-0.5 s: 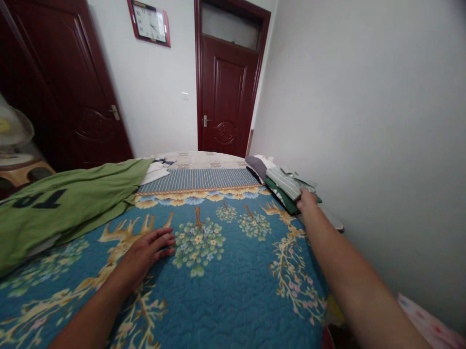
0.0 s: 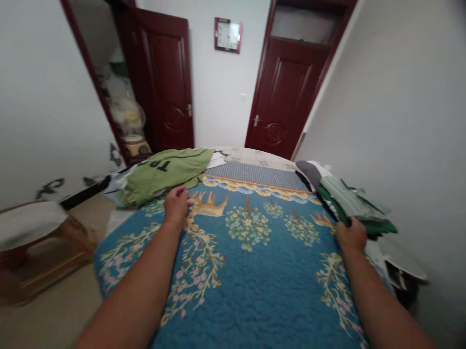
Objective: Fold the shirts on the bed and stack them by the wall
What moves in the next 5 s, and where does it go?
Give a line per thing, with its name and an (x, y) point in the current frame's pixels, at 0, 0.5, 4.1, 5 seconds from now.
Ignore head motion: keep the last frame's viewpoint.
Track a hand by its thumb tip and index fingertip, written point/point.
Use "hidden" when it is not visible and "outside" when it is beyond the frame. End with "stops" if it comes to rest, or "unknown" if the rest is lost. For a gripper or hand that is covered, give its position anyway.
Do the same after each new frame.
light green printed T-shirt: (166, 172) (166, 172) (250, 216) (228, 219)
left hand: (187, 192)/(185, 188) (152, 196)/(138, 195) (248, 225)/(245, 202) (221, 201)/(219, 205)

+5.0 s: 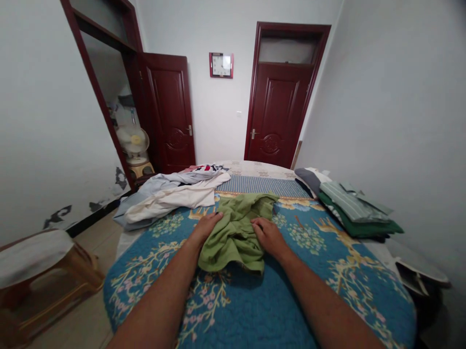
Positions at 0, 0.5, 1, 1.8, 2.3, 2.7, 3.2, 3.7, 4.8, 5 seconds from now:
light green printed T-shirt: (234, 233) (234, 234) (237, 232) (229, 228) (224, 231) (235, 229) (237, 229) (234, 226) (235, 218) (235, 217)
left hand: (226, 214)/(225, 219) (216, 211)/(219, 212) (212, 209)/(212, 211) (199, 200)/(210, 199) unknown
right hand: (253, 226)/(249, 227) (266, 217)/(264, 217) (270, 215)/(270, 213) (260, 224)/(259, 213) (271, 218)/(267, 217) (298, 208)/(297, 209) (276, 214)/(278, 203) (279, 212)/(277, 215) (281, 207)/(277, 214) (270, 214)/(269, 218)

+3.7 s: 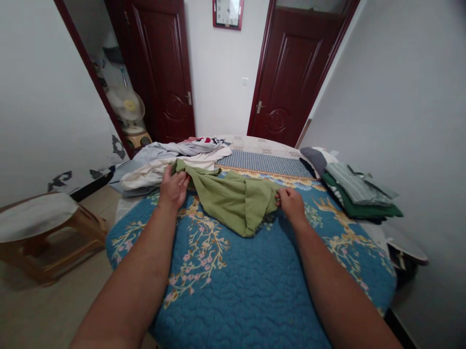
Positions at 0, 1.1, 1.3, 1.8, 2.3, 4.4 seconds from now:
light green printed T-shirt: (233, 200) (234, 192) (234, 191) stops
left hand: (186, 174)/(175, 162) (226, 192)/(227, 197) (207, 181)/(208, 187) (228, 198)/(220, 213) (224, 184)/(222, 188) (170, 177)/(164, 171)
right hand: (280, 189)/(277, 192) (283, 184)/(278, 191) (272, 189)/(270, 194) (253, 198)/(255, 207) (228, 219)/(226, 221) (286, 190)/(284, 191)

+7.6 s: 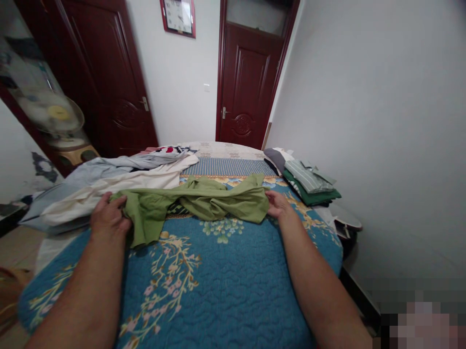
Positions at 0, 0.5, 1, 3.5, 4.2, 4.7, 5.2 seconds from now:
light green printed T-shirt: (197, 202) (200, 199) (199, 201) (195, 89) (202, 193) (210, 201) (210, 207)

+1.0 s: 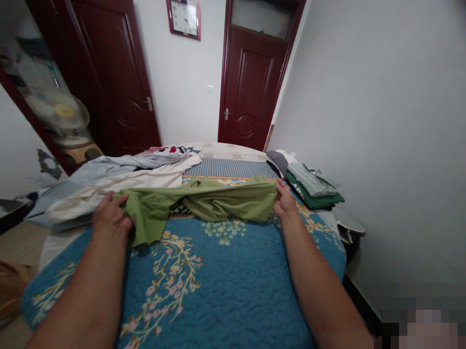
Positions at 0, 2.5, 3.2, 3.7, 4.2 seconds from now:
light green printed T-shirt: (202, 201) (201, 90) (206, 193) (213, 202) (214, 207)
right hand: (276, 184)/(278, 180) (321, 80)/(321, 78) (292, 202)/(289, 202) (309, 206)/(305, 204) (318, 228)/(311, 225)

